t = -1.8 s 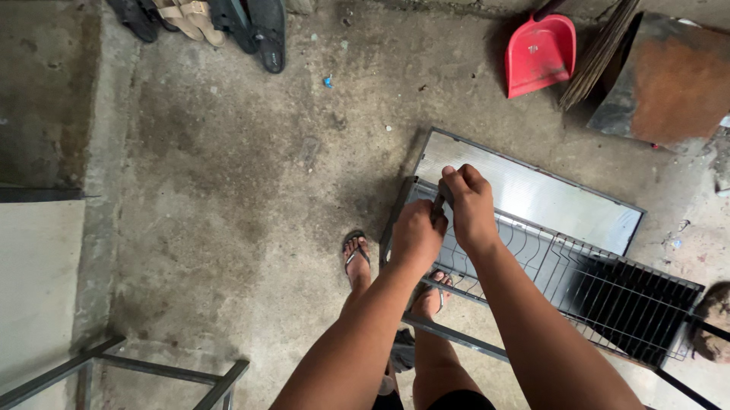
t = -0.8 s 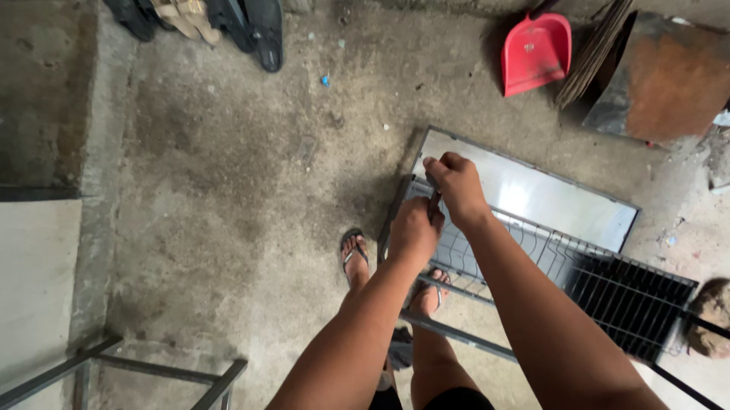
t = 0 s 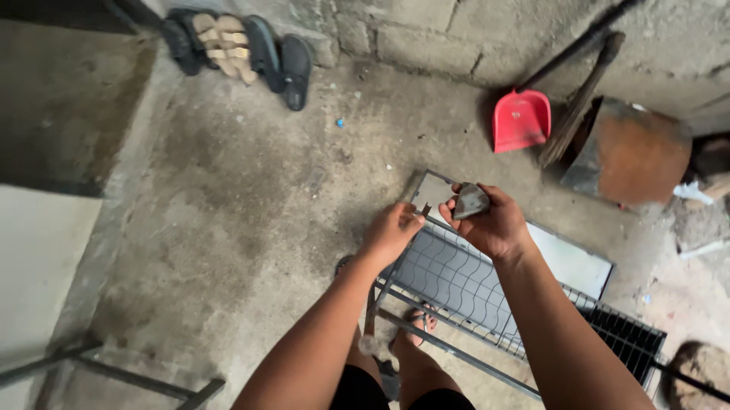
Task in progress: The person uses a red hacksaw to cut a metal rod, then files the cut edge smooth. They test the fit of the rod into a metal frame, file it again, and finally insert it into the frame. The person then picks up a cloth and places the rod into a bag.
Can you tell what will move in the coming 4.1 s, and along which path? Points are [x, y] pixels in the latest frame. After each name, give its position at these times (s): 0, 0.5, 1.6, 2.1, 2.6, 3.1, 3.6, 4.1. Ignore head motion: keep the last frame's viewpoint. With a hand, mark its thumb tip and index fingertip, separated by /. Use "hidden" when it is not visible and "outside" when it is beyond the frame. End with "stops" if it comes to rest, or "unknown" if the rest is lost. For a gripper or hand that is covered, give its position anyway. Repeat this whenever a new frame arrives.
black metal dish rack frame: [508, 290] [436, 293] stops
small grey piece of sandpaper: [470, 202] [237, 386] outside outside outside hidden hidden hidden
rusty flat metal file: hidden hidden outside outside outside outside outside [476, 337]
left hand: [424, 219]/[414, 208] [307, 268]/[292, 247] outside outside outside outside [438, 319]/[435, 320] [439, 320]/[439, 308]
right hand: [483, 183]/[461, 187] [310, 242]/[298, 254] outside outside outside outside outside [471, 343]/[465, 352]

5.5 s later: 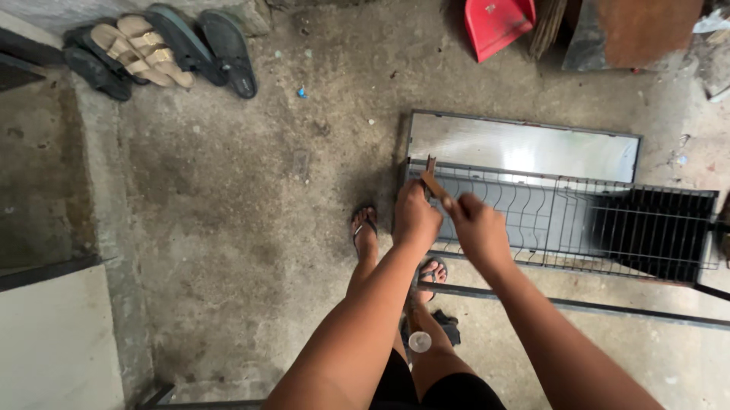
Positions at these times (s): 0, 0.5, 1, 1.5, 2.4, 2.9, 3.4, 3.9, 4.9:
black metal dish rack frame: [547, 219] [548, 220] [558, 222] [535, 194] [509, 183] [503, 176] [505, 175] [505, 179] [513, 172]
rusty flat metal file: [440, 192] [429, 157] [440, 142] [433, 161] [426, 146] [423, 168] [425, 166] [432, 174] [439, 182]
left hand: [430, 201]/[429, 186] [429, 201]/[433, 192] [429, 204]/[437, 194] [438, 178]/[433, 194] [431, 176]/[431, 191] [444, 186]/[445, 193] [451, 192]/[447, 205] [440, 198]/[438, 205] [439, 191]/[433, 203]
right hand: [440, 186]/[450, 198] [437, 172]/[444, 187] [444, 148]/[452, 169] [441, 180]/[437, 157] [445, 163]/[443, 154] [438, 188]/[435, 180] [444, 184]/[438, 178] [446, 186]/[439, 184] [456, 197]/[448, 194]

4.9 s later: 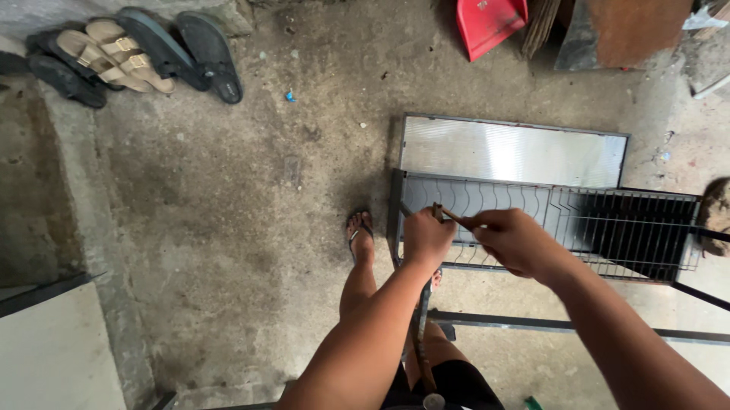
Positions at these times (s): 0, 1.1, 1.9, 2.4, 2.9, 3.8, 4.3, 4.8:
black metal dish rack frame: [543, 225] [570, 231] [563, 230] [561, 233] [559, 237] [561, 239] [557, 241] [554, 240]
rusty flat metal file: [455, 219] [423, 205] [439, 205] [428, 200] [439, 211] [426, 199] [439, 210] [435, 198]
right hand: [471, 231]/[460, 226] [432, 202]/[433, 205] [458, 222]/[450, 199] [451, 218]/[437, 208] [455, 218]/[444, 213] [452, 214]/[440, 208] stops

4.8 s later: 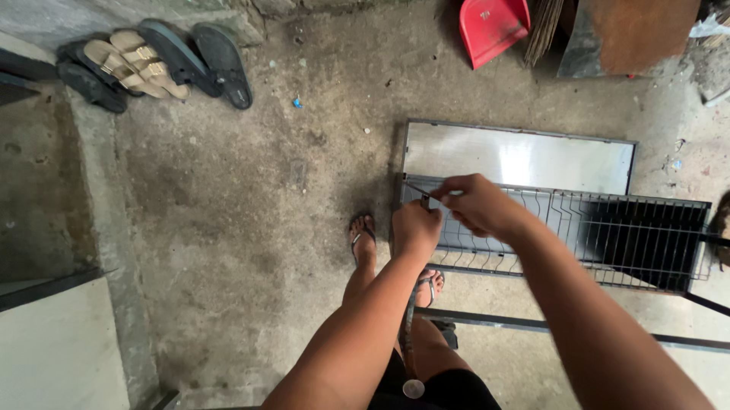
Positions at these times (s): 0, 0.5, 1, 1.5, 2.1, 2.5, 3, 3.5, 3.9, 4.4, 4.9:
black metal dish rack frame: [547, 232] [545, 230] [543, 230] [544, 229] [542, 229] [542, 226] [545, 227] [544, 230] [541, 238] [553, 257] [543, 269]
rusty flat metal file: [427, 192] [418, 187] [429, 196] [421, 190] [432, 196] [422, 188] [421, 187] [424, 192] [458, 216] [469, 263] [424, 289]
left hand: [438, 212]/[431, 218] [437, 208]/[432, 216] [436, 211]/[431, 219] [438, 207]/[431, 214] [435, 207]/[430, 213] [437, 205]/[430, 212] [439, 207]/[431, 214] [437, 207]/[430, 213] [424, 203]/[417, 207] [419, 247]/[394, 223] [420, 251]/[414, 259]
right hand: [444, 202]/[431, 201] [443, 200]/[433, 198] [440, 199]/[429, 201] [444, 198]/[427, 197] [445, 199]/[431, 200] [441, 197]/[429, 195] [443, 196]/[431, 196] [438, 200]/[423, 198] [476, 227]/[462, 221] [479, 283]/[476, 286] [427, 301]/[426, 304]

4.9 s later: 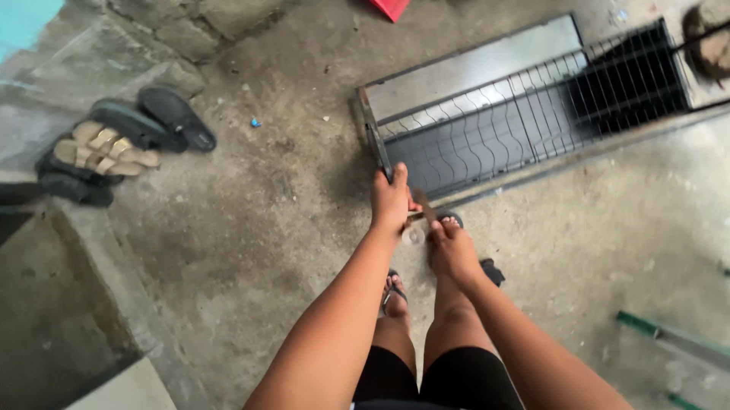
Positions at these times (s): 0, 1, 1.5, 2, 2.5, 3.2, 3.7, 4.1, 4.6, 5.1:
black metal dish rack frame: [519, 128] [513, 148] [503, 143] [499, 141] [503, 141] [500, 141] [499, 139] [507, 135] [507, 128] [504, 135]
rusty flat metal file: [427, 210] [412, 217] [418, 211] [421, 229] [432, 223] [408, 237] [405, 233] [402, 219] [400, 214] [407, 241]
left hand: [402, 166]/[402, 179] [396, 155]/[395, 182] [394, 157]/[394, 185] [391, 158]/[392, 185] [392, 159]/[392, 185] [394, 157]/[393, 186] [392, 156]/[390, 186] [395, 161]/[385, 154] [392, 155]/[382, 144] [389, 157]/[383, 149]
right hand: [432, 217]/[435, 224] [416, 225]/[411, 245] [421, 225]/[418, 245] [427, 230]/[425, 251] [437, 227]/[434, 247] [416, 230]/[414, 248] [409, 229]/[404, 249] [402, 226]/[396, 241] [403, 221]/[400, 243] [411, 243]/[407, 265]

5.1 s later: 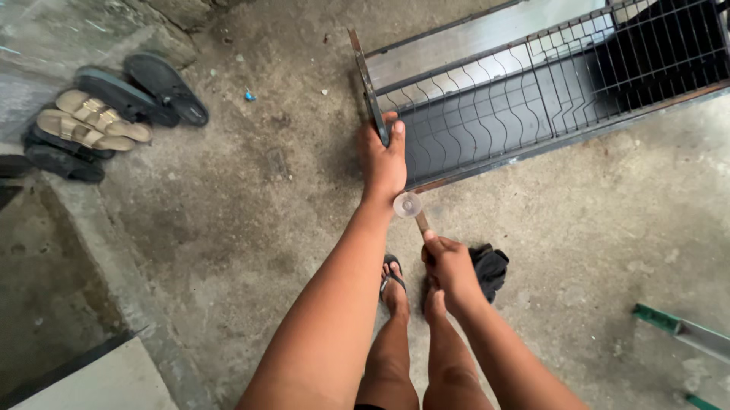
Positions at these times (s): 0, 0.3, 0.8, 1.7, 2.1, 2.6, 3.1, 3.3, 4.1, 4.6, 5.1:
rusty flat metal file: [422, 221] [417, 211] [409, 188] [408, 190] [407, 206] [406, 184] [418, 197] [408, 192] [417, 194] [422, 196] [411, 210]
left hand: [398, 125]/[391, 117] [398, 124]/[391, 116] [393, 121]/[388, 114] [395, 119]/[393, 117] [393, 121]/[392, 119] [394, 124]/[389, 119] [394, 126]/[389, 120] [393, 125]/[389, 119] [396, 124]/[391, 120] [396, 120]/[393, 119] [395, 131]/[394, 150]
right hand: [427, 224]/[423, 249] [426, 205]/[424, 213] [417, 190]/[416, 204] [420, 203]/[413, 225] [413, 213]/[418, 225] [413, 187]/[418, 192] [417, 194]/[429, 193] [414, 197]/[423, 195] [463, 204]/[468, 207] [434, 210]/[445, 217] [425, 210]/[428, 216]

